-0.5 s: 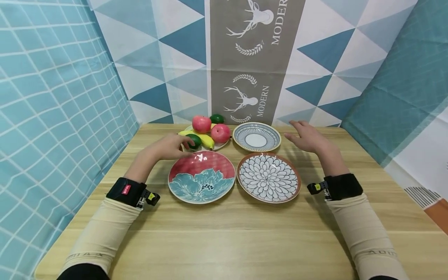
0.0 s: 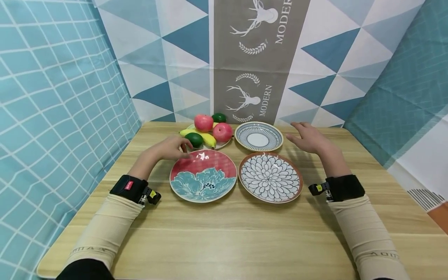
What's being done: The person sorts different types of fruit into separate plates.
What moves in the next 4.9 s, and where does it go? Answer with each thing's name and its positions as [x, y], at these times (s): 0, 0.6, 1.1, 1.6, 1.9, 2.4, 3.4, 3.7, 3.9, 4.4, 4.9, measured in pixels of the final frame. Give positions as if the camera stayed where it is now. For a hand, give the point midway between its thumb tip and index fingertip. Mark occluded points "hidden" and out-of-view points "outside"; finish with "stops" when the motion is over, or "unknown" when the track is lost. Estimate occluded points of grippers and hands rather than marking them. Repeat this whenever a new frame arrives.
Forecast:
left hand: [186, 155] [185, 158] [183, 162] stops
right hand: [287, 129] [285, 131] [284, 131] [283, 131] [283, 132] [282, 132] [259, 122] [241, 121] [229, 124] [218, 128] [217, 130]

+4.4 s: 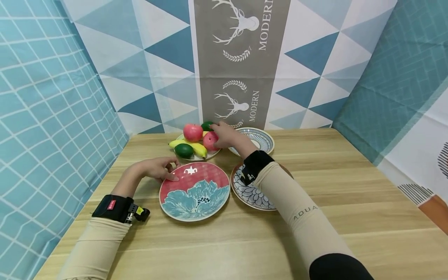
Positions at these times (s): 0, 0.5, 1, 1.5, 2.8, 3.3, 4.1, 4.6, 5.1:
red apple: [211, 142] [210, 142] [210, 141] [209, 141] [213, 138] [209, 142] [199, 159] [195, 167] [193, 178]
right hand: [207, 136] [206, 139] [203, 140] [202, 140] [206, 139] [202, 143] [191, 161] [187, 170] [186, 183]

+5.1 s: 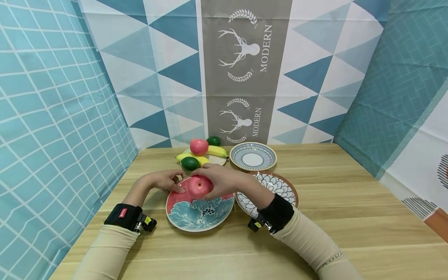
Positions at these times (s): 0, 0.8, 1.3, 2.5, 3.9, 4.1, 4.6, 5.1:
red apple: [199, 187] [191, 202] stops
right hand: [193, 190] [182, 204] [180, 205] [181, 204] [198, 143] [201, 139] [201, 138] [196, 138]

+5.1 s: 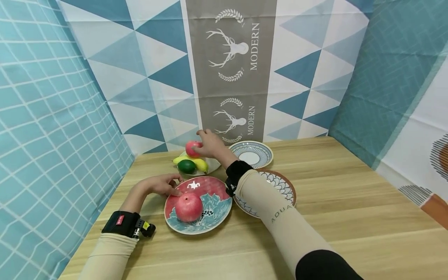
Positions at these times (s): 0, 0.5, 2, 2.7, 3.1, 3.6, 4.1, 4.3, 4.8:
red apple: [193, 149] [193, 149] [194, 147] [196, 140] [195, 131] [196, 130] [192, 142] [192, 147] [193, 156]
right hand: [190, 140] [187, 142] [187, 145] [189, 137] [190, 128] [188, 127] [184, 140] [184, 147] [184, 157]

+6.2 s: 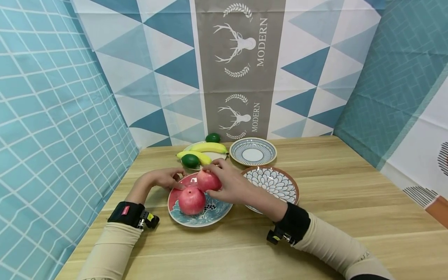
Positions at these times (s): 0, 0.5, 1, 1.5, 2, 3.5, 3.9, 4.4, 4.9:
red apple: [209, 181] [211, 184] [213, 187] [214, 187] [215, 188] stops
right hand: [200, 183] [202, 186] [203, 190] [204, 191] [205, 187] [235, 154] [248, 152] [261, 153] [271, 158]

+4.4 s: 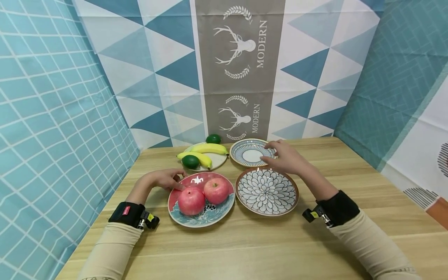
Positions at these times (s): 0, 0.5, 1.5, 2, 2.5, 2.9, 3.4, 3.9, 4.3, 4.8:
left hand: [180, 187] [180, 187] [180, 187] [179, 187] [180, 187] [179, 182] [188, 163] [196, 160] stops
right hand: [260, 153] [270, 158] [272, 173] stops

